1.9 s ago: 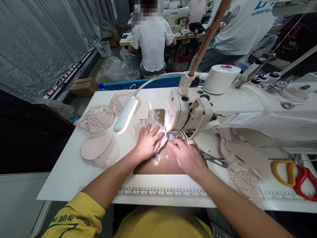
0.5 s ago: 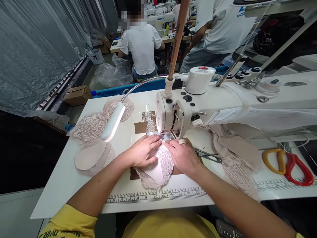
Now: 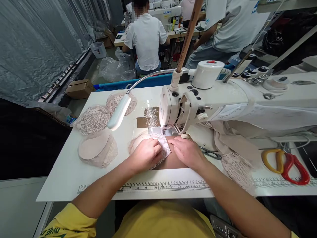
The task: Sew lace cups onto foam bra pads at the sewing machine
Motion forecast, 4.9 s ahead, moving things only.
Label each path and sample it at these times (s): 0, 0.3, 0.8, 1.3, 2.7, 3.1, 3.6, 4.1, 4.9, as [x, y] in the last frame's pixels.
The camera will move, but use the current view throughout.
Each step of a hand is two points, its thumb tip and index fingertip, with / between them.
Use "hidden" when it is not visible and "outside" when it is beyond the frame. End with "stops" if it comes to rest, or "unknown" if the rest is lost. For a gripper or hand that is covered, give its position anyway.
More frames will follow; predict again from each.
beige lace and foam bra cup: [150, 150] [148, 151] [149, 151] [148, 151] [148, 147] [144, 137] [144, 131] [144, 132] [149, 149]
left hand: [161, 153]/[161, 152] [159, 150]/[157, 155] [161, 154]/[161, 155] [164, 157]/[167, 154] [157, 149]/[165, 141] [157, 140]/[164, 135] [157, 139]/[165, 135] [155, 136]/[161, 131] [162, 150]/[165, 141]
right hand: [177, 145]/[168, 143] [175, 155]/[166, 151] [178, 162]/[168, 159] [180, 163]/[168, 159] [178, 154]/[171, 153] [175, 146]/[166, 144] [174, 142]/[164, 136] [173, 142]/[164, 137] [173, 144]/[165, 140]

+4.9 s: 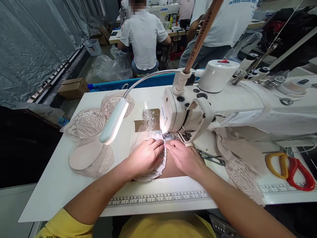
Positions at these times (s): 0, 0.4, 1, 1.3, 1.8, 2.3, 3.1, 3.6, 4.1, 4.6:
beige lace and foam bra cup: [149, 156] [149, 153] [150, 150] [149, 149] [150, 148] [151, 148] [151, 142] [150, 139] [150, 138] [148, 136]
left hand: [163, 157]/[166, 147] [164, 154]/[165, 142] [144, 144]/[138, 148] [152, 149]/[151, 144] [154, 150]/[152, 149] [154, 149]/[152, 146] [152, 143]/[151, 138] [148, 140]/[147, 133] [148, 143]/[146, 138] [140, 160]/[131, 167]
right hand: [174, 150]/[165, 145] [173, 147]/[165, 142] [165, 163]/[162, 160] [167, 161]/[163, 158] [174, 154]/[166, 151] [176, 152]/[166, 148] [175, 149]/[164, 141] [174, 150]/[163, 145] [175, 149]/[165, 143] [175, 150]/[166, 142]

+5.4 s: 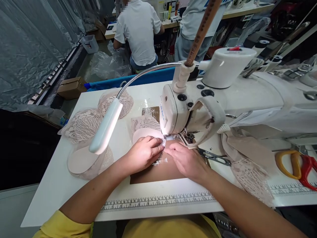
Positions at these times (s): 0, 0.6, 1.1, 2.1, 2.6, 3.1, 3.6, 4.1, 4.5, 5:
beige lace and foam bra cup: [147, 135] [146, 136] [147, 137] [145, 135] [144, 136] [142, 133] [141, 126] [134, 129] [130, 127] [130, 127]
beige lace and foam bra cup: [89, 160] [89, 160] [89, 160] [89, 160] [89, 160] [89, 160] [89, 160] [89, 160] [91, 177] [157, 173]
left hand: [161, 154]/[165, 147] [164, 151]/[167, 146] [160, 155]/[164, 152] [162, 148]/[164, 142] [162, 157]/[167, 152] [161, 149]/[165, 142] [156, 139]/[157, 131] [137, 140]/[133, 124] [78, 175]/[77, 178] [156, 151]/[154, 151]
right hand: [175, 153]/[164, 151] [175, 148]/[166, 140] [176, 151]/[166, 145] [176, 147]/[166, 140] [174, 153]/[166, 150] [175, 148]/[165, 141] [174, 149]/[165, 143] [172, 150]/[166, 144] [172, 150]/[166, 145] [170, 167]/[167, 166]

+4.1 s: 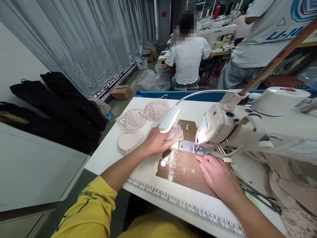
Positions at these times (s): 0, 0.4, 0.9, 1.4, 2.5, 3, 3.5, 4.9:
beige lace and foam bra cup: [131, 141] [133, 154] [182, 177] [184, 174] [180, 162] [180, 162] [179, 157] [179, 155]
left hand: [172, 141]/[172, 128] [126, 149]/[123, 152] [186, 158]/[183, 157] [194, 165]/[197, 161] [192, 167]/[196, 161] [192, 166]/[195, 161] [192, 158]/[194, 154] [189, 158]/[196, 158]
right hand: [203, 163]/[196, 156] [203, 163]/[196, 158] [199, 175]/[194, 175] [200, 168]/[196, 164] [208, 161]/[199, 157] [207, 165]/[197, 161] [207, 162]/[197, 156] [206, 164]/[196, 159]

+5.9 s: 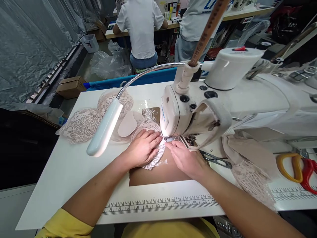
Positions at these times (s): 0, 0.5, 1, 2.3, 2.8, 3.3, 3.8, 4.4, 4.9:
left hand: [159, 149]/[163, 139] [152, 161]/[157, 149] [147, 163]/[147, 166] [146, 160]/[144, 160] [128, 175]/[119, 176] [154, 155]/[157, 154] [158, 153]/[159, 152] [159, 156]/[167, 148] [160, 157]/[166, 145]
right hand: [175, 149]/[165, 143] [177, 152]/[166, 148] [172, 159]/[161, 156] [171, 158]/[162, 157] [173, 159]/[162, 157] [174, 153]/[164, 149] [177, 157]/[162, 153] [179, 154]/[166, 150] [178, 153]/[165, 147]

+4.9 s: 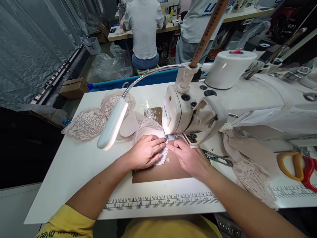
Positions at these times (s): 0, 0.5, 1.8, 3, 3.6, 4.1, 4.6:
beige lace and foam bra cup: [151, 142] [151, 140] [150, 139] [151, 136] [148, 135] stops
left hand: [162, 155]/[167, 144] [163, 155]/[167, 144] [162, 159]/[168, 154] [163, 149]/[168, 144] [158, 143]/[165, 138] stops
right hand: [179, 151]/[167, 145] [179, 151]/[168, 144] [178, 156]/[168, 155] [178, 150]/[170, 147] stops

